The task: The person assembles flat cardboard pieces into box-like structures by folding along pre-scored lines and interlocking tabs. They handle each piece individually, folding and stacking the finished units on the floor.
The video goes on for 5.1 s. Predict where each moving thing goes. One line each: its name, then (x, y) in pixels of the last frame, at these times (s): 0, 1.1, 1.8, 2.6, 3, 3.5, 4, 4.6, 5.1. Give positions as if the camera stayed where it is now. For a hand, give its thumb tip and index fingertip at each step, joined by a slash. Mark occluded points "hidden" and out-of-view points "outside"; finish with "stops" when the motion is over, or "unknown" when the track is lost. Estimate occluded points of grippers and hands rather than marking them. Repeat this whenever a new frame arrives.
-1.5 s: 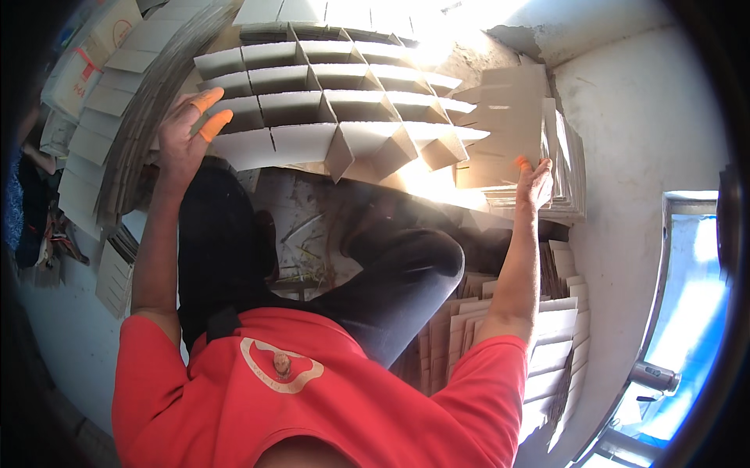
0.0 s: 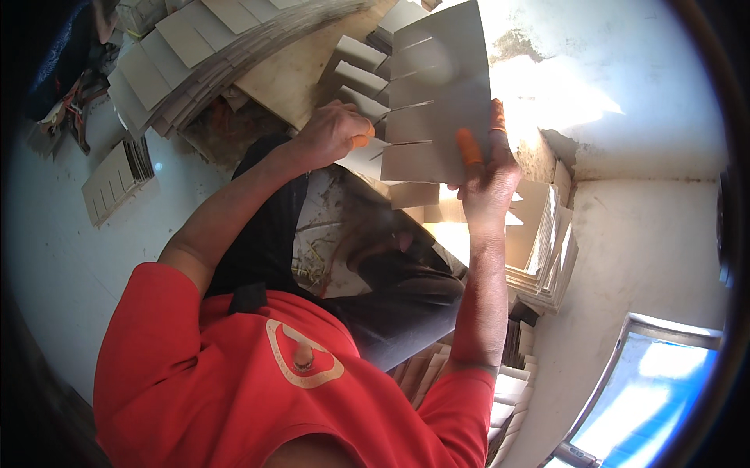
cardboard divider grid: (377, 111) (418, 117) (438, 124) (444, 40) outside outside outside stops
short slotted cardboard piece: (437, 96) (401, 92) (388, 122) hidden hidden hidden hidden hidden hidden
short slotted cardboard piece: (530, 228) (530, 228) (530, 228) (530, 228) (530, 228) (527, 221) (597, 191) (589, 159) (569, 153)
left hand: (364, 142)/(367, 135) (367, 139)/(371, 134) (374, 134)/(414, 94) (344, 69)/(372, 47) (226, 27)/(230, 15) (240, 28)/(240, 6) (417, 70)/(424, 52) (484, 102)/(476, 101) (481, 101)/(485, 97)
right hand: (467, 138)/(493, 105) (412, 141)/(432, 100) (471, 131)/(507, 113) (489, 164)/(496, 135) (529, 239)/(539, 230) (529, 246)/(535, 245) (567, 217)/(577, 221) (556, 200)/(555, 203) (537, 185)/(532, 188)

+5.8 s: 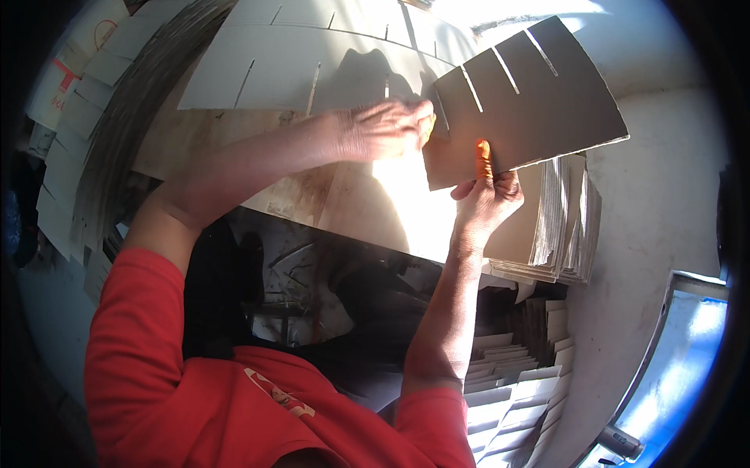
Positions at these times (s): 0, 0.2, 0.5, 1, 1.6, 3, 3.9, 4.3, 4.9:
short slotted cardboard piece: (524, 108) (529, 105) (507, 97) (498, 93) (500, 96) (490, 110) (517, 135) (507, 115) (512, 119)
long slotted cardboard strip: (316, 73) (308, 124) (335, 144) (333, 142) (332, 141) (341, 196) (292, 181) (340, 203) (345, 203)
long slotted cardboard strip: (346, 18) (346, 18) (346, 18) (340, 25) (336, 28) (347, 140) (298, 181) (353, 192) (365, 187)
long slotted cardboard strip: hidden hidden hidden hidden hidden (339, 27) (327, 119) (356, 142) (360, 141)
left hand: (411, 149)/(409, 141) (410, 186)/(411, 168) (408, 82)/(413, 39) (404, 61)/(406, 57) (404, 62)/(411, 57) (412, 71)/(419, 56) (406, 190)/(426, 167) (408, 54)/(404, 31) (410, 52)/(417, 44)
right hand: (482, 147)/(481, 150) (474, 144)/(470, 154) (458, 142)/(453, 163) (453, 141)/(443, 162) (452, 141)/(447, 157) (460, 146)/(457, 158) (492, 152)/(492, 156) (489, 146)/(484, 161) (493, 153)/(490, 162)

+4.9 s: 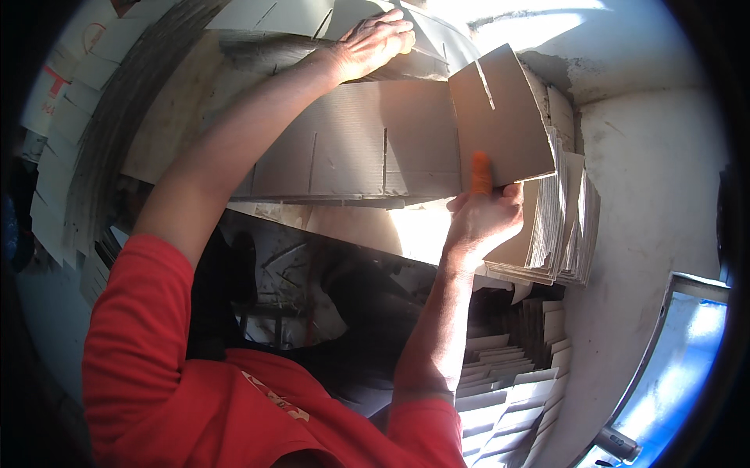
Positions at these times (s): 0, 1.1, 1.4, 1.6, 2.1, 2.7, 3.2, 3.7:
short slotted cardboard piece: (498, 121) (454, 103) (423, 125) (432, 174) (437, 199) hidden hidden hidden
long slotted cardboard strip: (334, 205) (308, 236) (318, 202) (308, 200) (321, 215) hidden hidden hidden
long slotted cardboard strip: (334, 199) (310, 211) (325, 186) (335, 170) (346, 179) hidden hidden hidden
long slotted cardboard strip: (334, 21) (160, 158) (221, 140) (211, 151) (286, 178) hidden hidden hidden
cardboard divider grid: hidden hidden (322, 166) (313, 160) (331, 173) (298, 163) (292, 162) (287, 162)
short slotted cardboard piece: (521, 236) (521, 236) (521, 236) (521, 236) (509, 208) (463, 421) (395, 353) (403, 312)
left hand: (401, 48)/(408, 40) (388, 131)/(392, 117) (378, 142)/(381, 78) (355, 137)/(338, 67) (338, 182)/(347, 134) (327, 204)/(330, 202) (331, 204)/(333, 201) (333, 210)/(331, 201)
right hand: (485, 154)/(483, 163) (466, 145)/(485, 106) (438, 118)/(433, 92) (485, 126)/(499, 100) (526, 224)/(546, 222) (546, 234)/(586, 187) (514, 213)/(544, 162) (506, 223)/(536, 168)

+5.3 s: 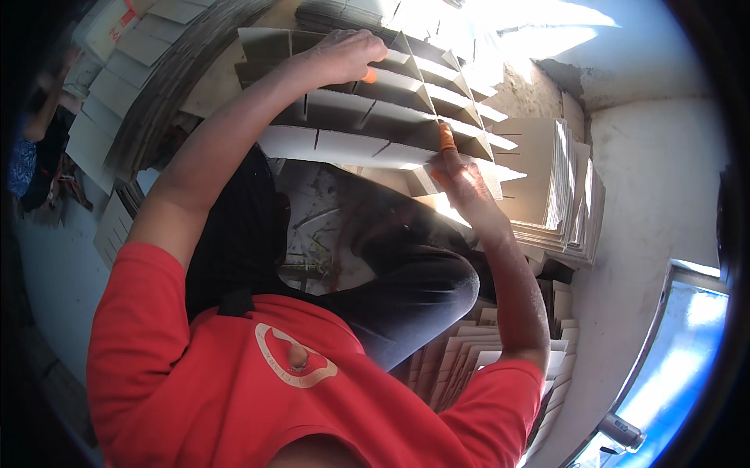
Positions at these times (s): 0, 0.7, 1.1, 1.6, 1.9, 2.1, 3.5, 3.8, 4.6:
short slotted cardboard piece: (475, 123) (483, 147) (482, 147) hidden hidden hidden (472, 121) (484, 143) (484, 145)
cardboard divider grid: (375, 108) (392, 110) (387, 109) (351, 100) (348, 98) (348, 97) (373, 98) (382, 104) (381, 104)
short slotted cardboard piece: (424, 105) (437, 124) (436, 121) hidden hidden hidden (430, 100) (439, 117) (439, 120)
short slotted cardboard piece: (527, 170) (523, 164) (580, 149) (438, 86) (421, 78) (419, 75) (374, 94) (380, 104) (379, 105)
short slotted cardboard piece: hidden hidden (523, 164) (523, 164) (523, 164) (523, 164) (523, 164) (523, 164) (553, 158)
left hand: (370, 72)/(359, 59) (354, 69)/(364, 46) (331, 107)/(335, 77) (338, 139)/(342, 129) (341, 138)/(345, 130) (341, 136)/(344, 128) (343, 132)/(349, 121) (335, 135)/(344, 103) (313, 125)/(318, 95)
right hand: (439, 172)/(442, 127) (535, 196)/(552, 192) (587, 184)/(597, 187) (497, 126)/(522, 87) (480, 113)/(502, 70) (477, 113)/(495, 73) (397, 156)/(399, 114) (549, 170)/(564, 163) (573, 174)/(568, 188)

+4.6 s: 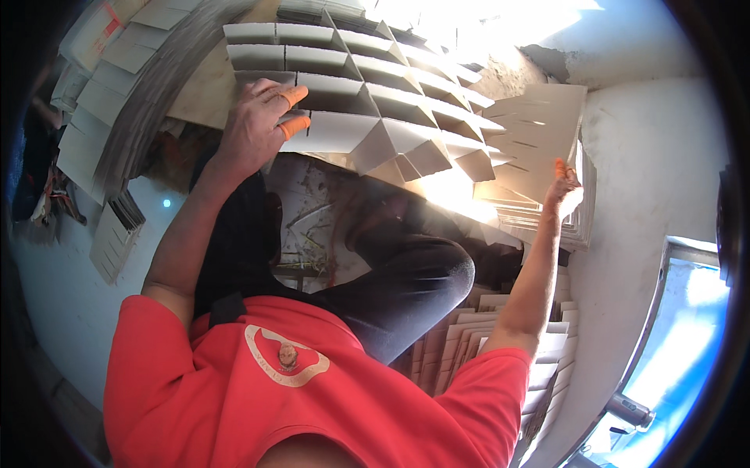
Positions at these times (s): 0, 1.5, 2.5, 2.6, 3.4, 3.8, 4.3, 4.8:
cardboard divider grid: (366, 96) (225, 99) (255, 93) (262, 92) (325, 77) (300, 84) (130, 65) (82, 99)
short slotted cardboard piece: (541, 140) (307, 42) (287, 66) (291, 73) (302, 89) hidden hidden hidden
left hand: (299, 121)/(303, 90) (287, 117)/(288, 112) (293, 112)/(294, 107) (294, 112)/(294, 106) (287, 99)/(302, 41) (297, 70)/(323, 48) (242, 62)/(262, 32) (154, 49)/(158, 43)
right hand: (562, 157)/(558, 171) (390, 30)/(380, 1) (323, 63)/(328, 64) (321, 72)/(325, 73) (417, 65)/(445, 44) (387, 113)/(395, 102) (449, 96)/(467, 57) (528, 232)/(546, 210)

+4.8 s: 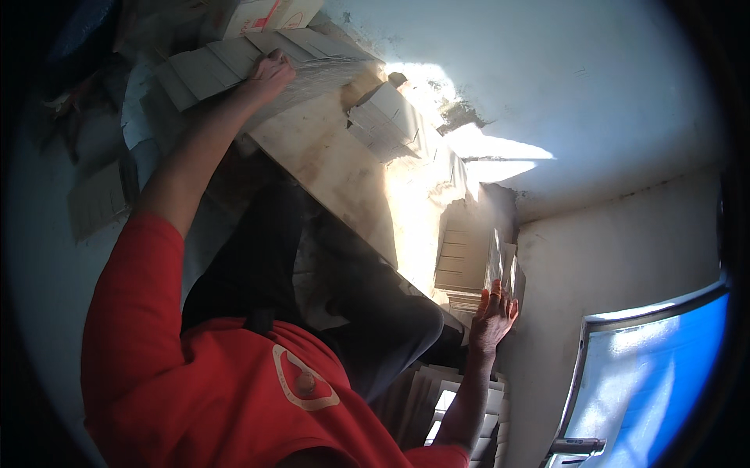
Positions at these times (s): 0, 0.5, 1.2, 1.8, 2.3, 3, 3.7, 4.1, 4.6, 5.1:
cardboard divider grid: (240, 61) (296, 57) (373, 87) stops
short slotted cardboard piece: (466, 246) (466, 246) (494, 243) (502, 227) (483, 216) (485, 214) (488, 216) (488, 217) (488, 214) (480, 211)
long slotted cardboard strip: (404, 123) (404, 123) (404, 123) (400, 138) (396, 136) (377, 157) (379, 208) (380, 211) (374, 225) hidden
long slotted cardboard strip: hidden hidden hidden hidden hidden (427, 140) (427, 140) (425, 141) (418, 161) (406, 196)
left hand: (275, 73)/(278, 71) (253, 77)/(262, 70) (394, 157)/(399, 143) (424, 167)/(425, 164) (430, 170)/(438, 170) (424, 214)/(428, 208) (446, 176)/(453, 161) (438, 180)/(440, 175) (440, 210)/(439, 203) (431, 247)/(436, 228)
right hand: (487, 293)/(499, 279) (490, 290)/(496, 285) (492, 274)/(501, 279) (488, 263)/(487, 262) (472, 238)/(469, 239) (463, 234)/(462, 233) (460, 236)/(454, 243) (461, 235)/(453, 244) (457, 235)/(453, 244) (458, 234)/(459, 234)

